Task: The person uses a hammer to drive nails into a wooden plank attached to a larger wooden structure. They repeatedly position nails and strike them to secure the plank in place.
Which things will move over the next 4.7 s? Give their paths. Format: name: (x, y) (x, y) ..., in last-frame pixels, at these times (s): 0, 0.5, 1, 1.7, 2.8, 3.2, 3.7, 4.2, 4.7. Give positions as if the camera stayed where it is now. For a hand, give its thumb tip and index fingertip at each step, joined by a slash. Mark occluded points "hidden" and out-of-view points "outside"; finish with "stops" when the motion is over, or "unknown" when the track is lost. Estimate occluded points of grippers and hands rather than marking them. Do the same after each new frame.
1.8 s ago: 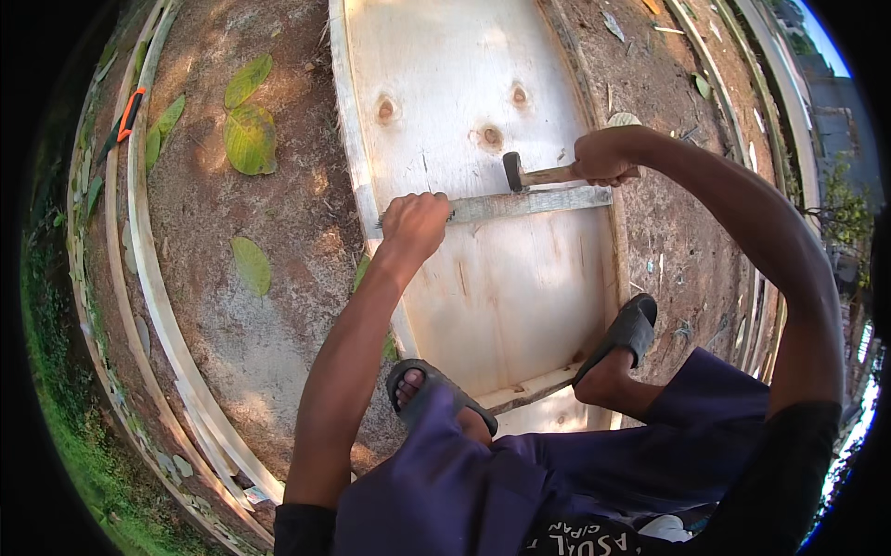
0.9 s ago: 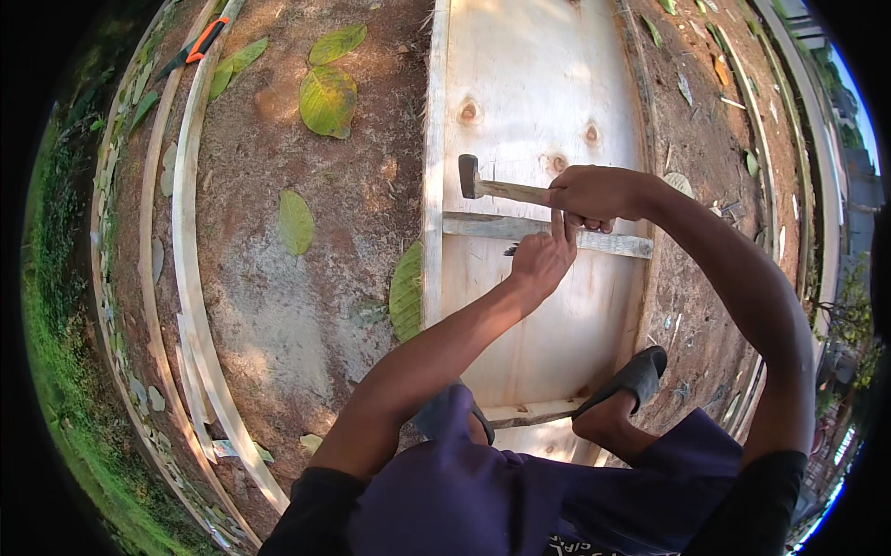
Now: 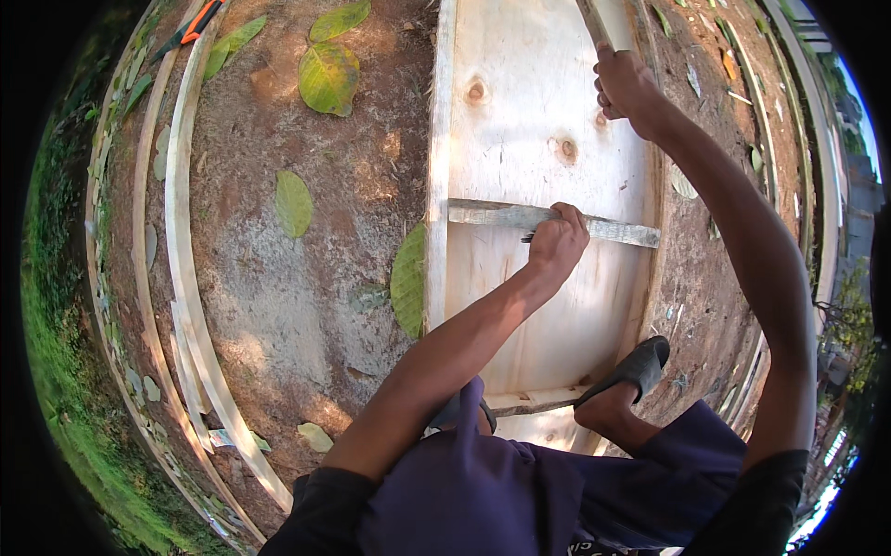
wooden-handled hatchet hammer: (593, 22) (539, 103) (681, 112) (623, 222) (589, 43) (570, 89) (522, 237) (542, 356) (469, 295)
bunch of nails: (529, 238) (514, 241) hidden hidden (499, 249) (501, 252) (489, 270) (409, 261) (409, 267)
left hand: (559, 232)/(560, 209) (545, 231)/(547, 206) (495, 239)/(486, 208) (467, 228)/(471, 205) (535, 245)/(544, 216) (536, 244)/(540, 216) (498, 265)/(489, 240) (422, 240)/(413, 241) (420, 247)/(412, 239)
right hand: (592, 64)/(588, 86) (552, 151)/(564, 169) (700, 136)/(703, 169) (649, 208)/(669, 238) (584, 83)/(589, 117) (575, 125)/(588, 153) (545, 308)/(555, 298) (502, 346)/(505, 315) (478, 316)/(488, 304)

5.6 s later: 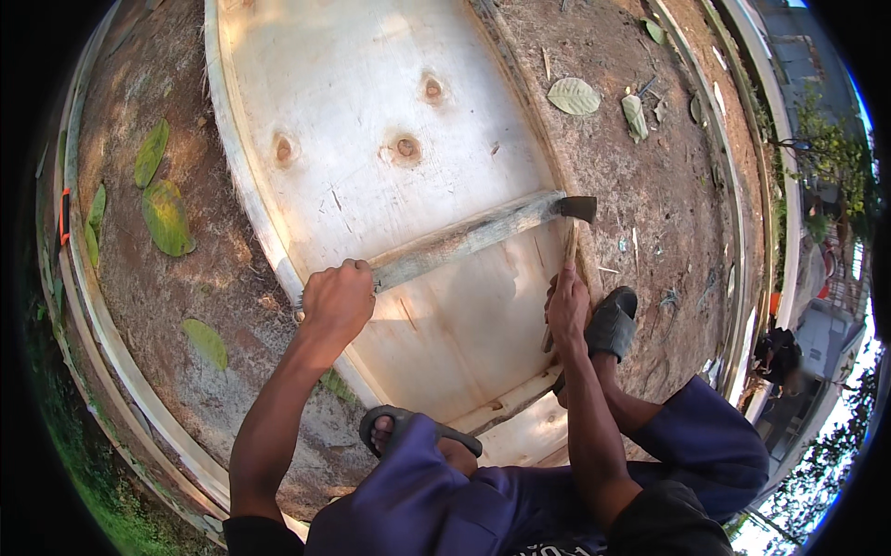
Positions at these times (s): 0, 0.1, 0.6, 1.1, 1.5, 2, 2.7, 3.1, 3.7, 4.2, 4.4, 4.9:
wooden-handled hatchet hammer: (572, 245) (593, 241) (616, 246) (586, 245) (434, 286) (383, 372) (401, 349) (380, 331) (406, 289) (442, 312) (461, 296) (429, 257)
bunch of nails: (299, 306) (295, 304) hidden hidden hidden (329, 351) (333, 356) (333, 356) (328, 358) (321, 327) (318, 314) (311, 281)
left hand: (365, 296)/(355, 285) (361, 297)/(353, 286) (363, 294)/(355, 287) (359, 293)/(351, 286) (315, 322)/(301, 313) (329, 341)/(330, 337) (328, 338)/(330, 333) (327, 338)/(326, 331) (325, 338)/(323, 329) (328, 330)/(309, 323) (371, 307)/(347, 280) (357, 287)/(361, 291)
right hand: (572, 263)/(556, 290) (592, 261)/(564, 282) (593, 257)/(570, 276) (575, 258)/(553, 283) (447, 312)/(455, 331) (391, 390)/(397, 363) (408, 358)/(422, 344) (399, 349)/(416, 338) (424, 320)/(438, 330) (458, 334)/(470, 328) (480, 324)/(490, 323) (452, 286)/(468, 302)

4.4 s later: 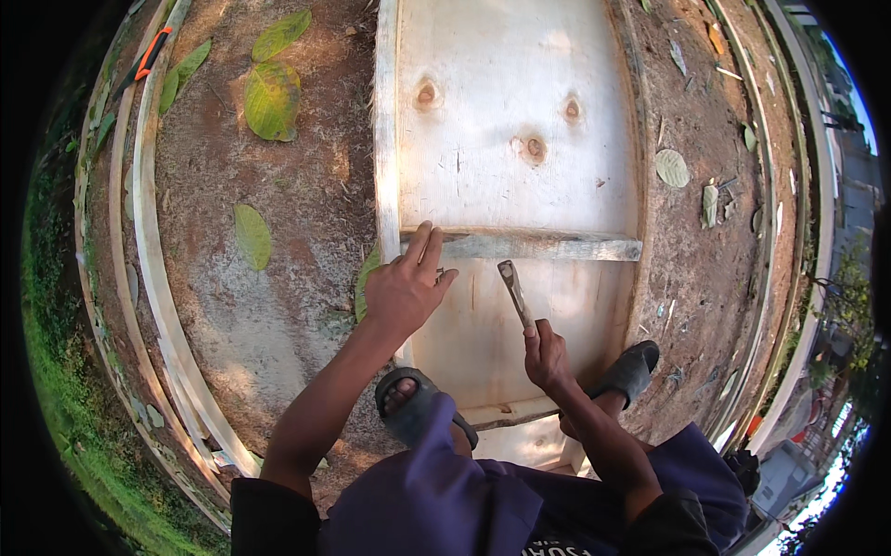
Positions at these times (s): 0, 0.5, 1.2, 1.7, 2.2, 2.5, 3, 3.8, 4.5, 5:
wooden-handled hatchet hammer: (518, 297) (520, 248) (523, 251) (522, 259) (618, 293) (589, 288) (588, 329) (623, 305) (555, 155) (522, 99)
bunch of nails: (386, 258) (395, 224) (397, 220) (397, 225) (396, 225) (389, 228) hidden hidden (310, 334) hidden
left hand: (445, 271)/(434, 237) (437, 249)/(438, 254) (434, 246)/(435, 247) (446, 245)/(447, 242) (443, 246)/(447, 242) (444, 247)/(444, 238) (439, 247)/(440, 236) (442, 247)/(443, 231) (320, 323)/(315, 319) (397, 443)/(399, 445)
right hand: (527, 328)/(532, 331) (531, 282)/(532, 303) (533, 279)/(539, 301) (530, 285)/(527, 306) (593, 306)/(569, 324) (582, 308)/(563, 327) (555, 336)/(557, 350) (624, 319)/(631, 322) (582, 174)/(595, 164) (546, 100)/(524, 85)

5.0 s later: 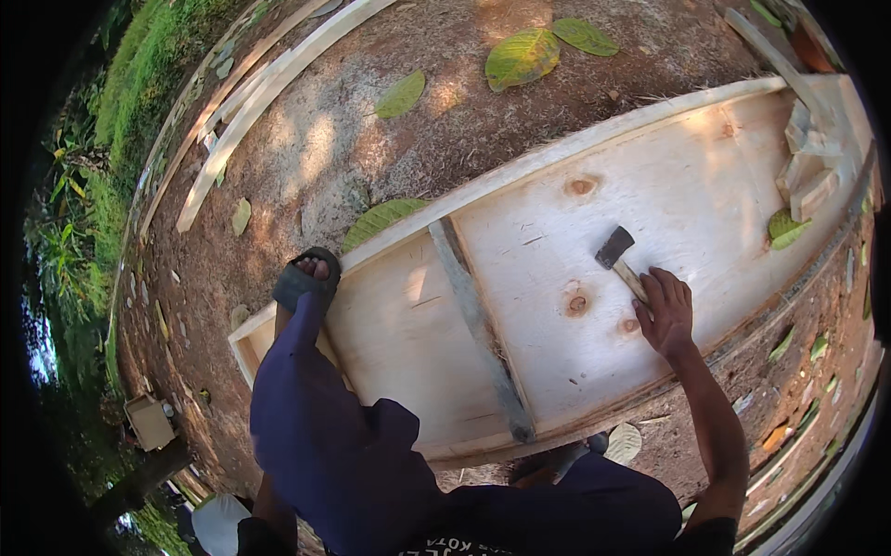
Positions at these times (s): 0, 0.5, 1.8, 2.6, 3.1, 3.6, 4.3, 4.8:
wooden-handled hatchet hammer: (629, 277) (648, 271) (620, 363) (620, 363) (620, 363) (633, 299) (654, 250) (649, 257)
bunch of nails: hidden hidden (460, 455) (447, 468) (420, 463) (489, 425) hidden hidden
single long nail: hidden hidden hidden (456, 453) (427, 453) (486, 414) (504, 403) (506, 404)
left hand: (287, 283)/(287, 286) (262, 348)/(252, 342) (457, 449)/(459, 439) (436, 454)/(440, 444) (432, 455)/(436, 458) (491, 425)/(487, 411) (537, 427)/(511, 419) (536, 427)/(512, 424)
right hand: (642, 301)/(648, 275) (659, 290)/(664, 265) (480, 481)/(488, 472) (466, 474)/(474, 468) (548, 401)/(554, 383) (643, 325)/(640, 324) (637, 237)/(617, 246) (626, 246)/(612, 255)

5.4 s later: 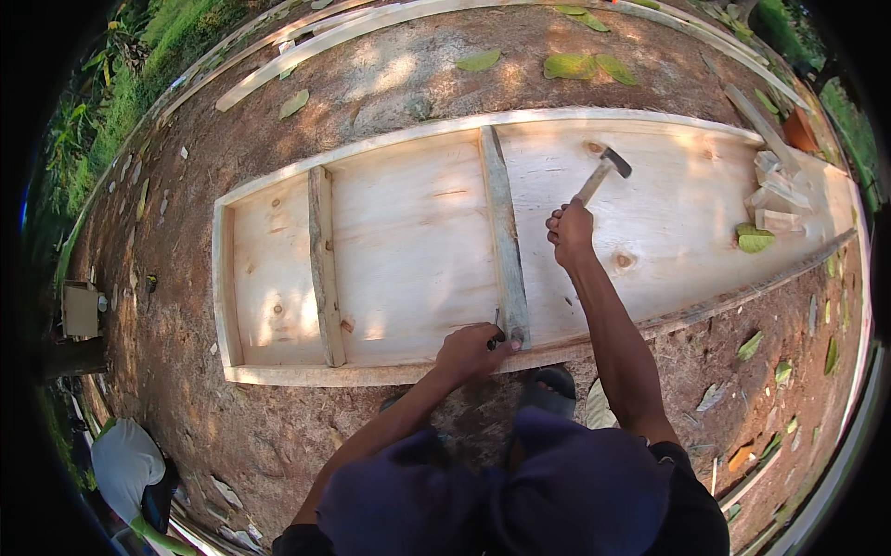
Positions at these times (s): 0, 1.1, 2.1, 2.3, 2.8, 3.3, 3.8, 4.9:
wooden-handled hatchet hammer: (593, 185) (637, 205) (508, 157) (548, 162) (521, 179) (545, 174) (537, 128) (578, 364)
bunch of nails: (496, 339) (499, 339) (499, 339) (496, 341) (494, 340) (498, 342) (496, 341) (398, 329)
single long nail: (497, 318) (501, 318) (502, 318) (497, 320) (495, 318) (499, 320) (498, 317) (399, 305)
left hand: (516, 346)/(497, 343) (519, 345)/(501, 341) (520, 345)/(502, 342) (514, 342)/(499, 339) (516, 345)/(498, 342) (517, 345)/(500, 342) (516, 346)/(498, 343) (417, 316)/(420, 313)
right hand: (577, 196)/(562, 206) (615, 199)/(600, 200) (533, 191)/(551, 199) (558, 198)/(552, 215) (538, 199)/(531, 215) (543, 190)/(532, 202) (536, 178)/(543, 192) (587, 390)/(593, 387)

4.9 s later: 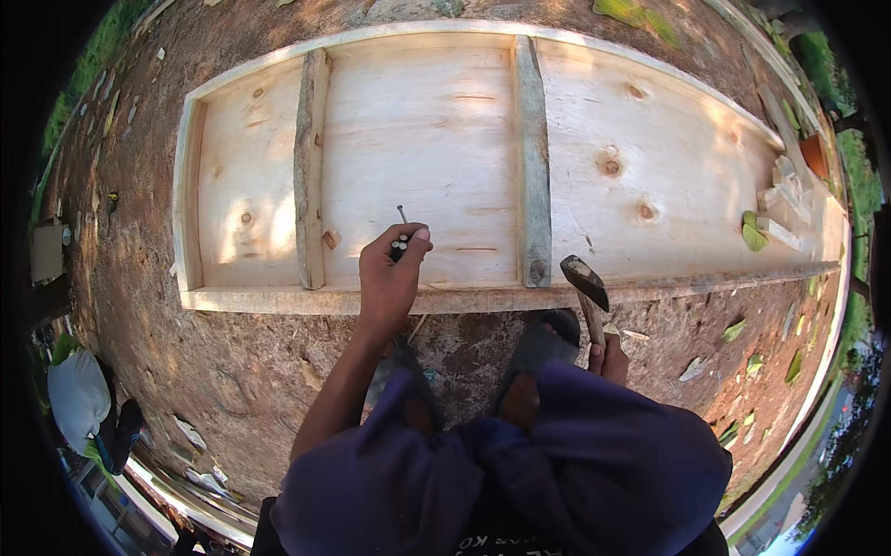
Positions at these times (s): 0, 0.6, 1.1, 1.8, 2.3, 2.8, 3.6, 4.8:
wooden-handled hatchet hammer: (592, 313) (660, 256) (649, 256) (641, 273) (643, 244) (658, 258) (653, 251) (488, 373)
bunch of nails: (398, 247) (350, 308) (406, 346) (471, 336) (423, 379) (399, 348) (481, 28) (602, 258)
single long nail: (404, 218) (353, 267) (437, 325) (497, 337) (466, 355) (421, 378) hidden (588, 271)
left hand: (425, 233)/(426, 231) (367, 293)/(364, 283) (429, 345)/(433, 337) (493, 354)/(490, 344) (448, 391)/(448, 383) (424, 371)/(422, 367) (497, 29)/(497, 25) (587, 277)/(581, 260)
right hand: (592, 342)/(594, 339) (655, 301)/(658, 302) (650, 294)/(662, 291) (501, 327)/(499, 323) (628, 284)/(642, 263) (626, 297)/(642, 285) (634, 294)/(653, 285) (441, 341)/(426, 331)

